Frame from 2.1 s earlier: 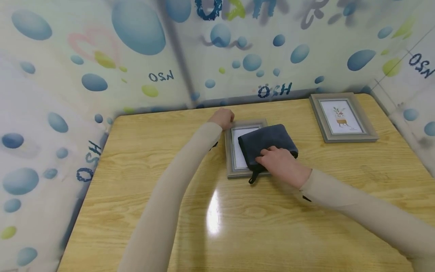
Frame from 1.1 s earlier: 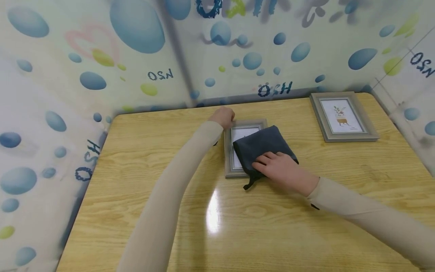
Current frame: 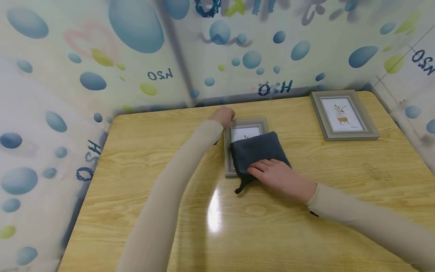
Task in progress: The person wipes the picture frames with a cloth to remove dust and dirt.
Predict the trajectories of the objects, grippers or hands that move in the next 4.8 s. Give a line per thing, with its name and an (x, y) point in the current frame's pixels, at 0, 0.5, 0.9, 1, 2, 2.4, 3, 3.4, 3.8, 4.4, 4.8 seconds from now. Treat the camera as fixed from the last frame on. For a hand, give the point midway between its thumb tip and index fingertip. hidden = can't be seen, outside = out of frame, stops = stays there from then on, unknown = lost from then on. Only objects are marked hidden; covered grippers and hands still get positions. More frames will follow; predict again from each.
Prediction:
dark gray cloth: (259, 155) (247, 155) (263, 149) (263, 148) (271, 158) (250, 159) (267, 156) (260, 154) (243, 148) stops
right hand: (249, 173) (242, 175) (260, 168) (258, 169) (268, 178) (245, 180) (269, 175) (257, 173) (234, 162) stops

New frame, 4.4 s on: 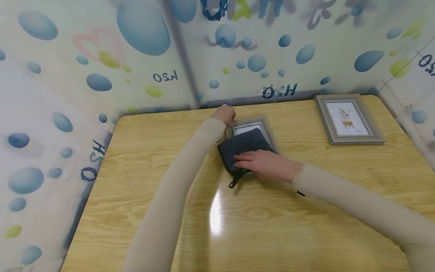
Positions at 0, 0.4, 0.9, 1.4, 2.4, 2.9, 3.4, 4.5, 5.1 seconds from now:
dark gray cloth: (245, 150) (245, 149) (241, 141) (238, 155) (240, 152) (240, 141) (246, 150) (245, 144) (236, 130)
left hand: (227, 123) (228, 124) (229, 123) (227, 124) (228, 124) (228, 123) (229, 124) (229, 119) (231, 170)
right hand: (240, 167) (238, 164) (231, 160) (227, 175) (227, 172) (226, 159) (234, 163) (245, 152) (242, 132)

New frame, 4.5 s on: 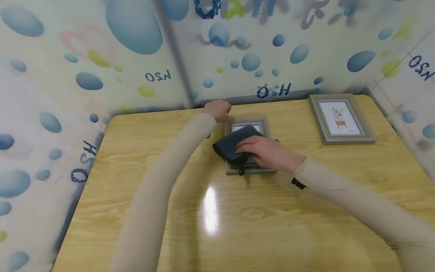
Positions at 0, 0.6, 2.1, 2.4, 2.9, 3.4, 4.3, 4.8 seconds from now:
dark gray cloth: (239, 144) (231, 130) (231, 116) (230, 122) (232, 116) (230, 133) (217, 133) (220, 114)
left hand: (224, 118) (225, 170) stops
right hand: (239, 152) (236, 132) (225, 126) (227, 135) (226, 129) (224, 147) (216, 146) (218, 124)

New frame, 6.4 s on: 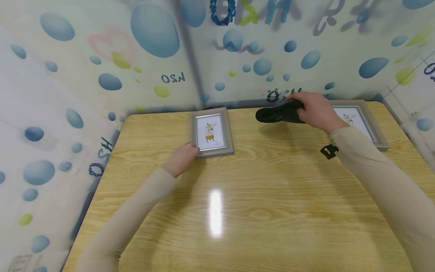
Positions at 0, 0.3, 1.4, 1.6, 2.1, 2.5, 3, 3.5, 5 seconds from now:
dark gray cloth: (282, 113) (284, 113) (347, 99) (362, 103) (395, 108) (388, 108) (345, 104) (311, 104) (259, 116)
gray picture frame: (211, 132) (197, 134) (185, 134) stops
gray picture frame: (355, 125) (355, 125) (355, 125) (355, 125) (353, 125) (339, 130) (309, 135) (273, 141) (251, 146)
left hand: (190, 156) (175, 158) (273, 141) (303, 142) (339, 148) (321, 144) (291, 152) (258, 164) (233, 169)
right hand: (289, 103) (291, 104) (364, 89) (381, 94) (421, 99) (413, 102) (362, 96) (323, 96) (255, 127)

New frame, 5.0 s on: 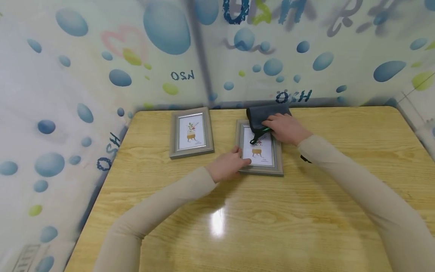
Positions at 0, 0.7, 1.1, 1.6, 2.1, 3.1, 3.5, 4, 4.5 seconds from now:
dark gray cloth: (268, 117) (256, 118) (272, 117) (243, 119) (269, 118) (255, 118) (273, 111) (253, 110) (254, 111)
right hand: (263, 128) (254, 128) (265, 125) (238, 126) (266, 126) (252, 128) (269, 117) (245, 116) (248, 117)

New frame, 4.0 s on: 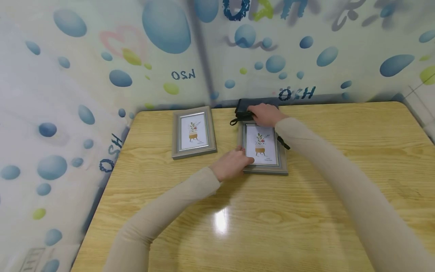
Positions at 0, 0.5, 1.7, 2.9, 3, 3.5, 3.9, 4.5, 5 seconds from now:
dark gray cloth: (256, 109) (256, 109) (253, 110) (274, 125) (272, 120) (274, 135) (275, 147) (273, 124) (276, 154)
right hand: (247, 115) (250, 115) (252, 119) (278, 138) (278, 131) (280, 152) (279, 163) (276, 138) (280, 171)

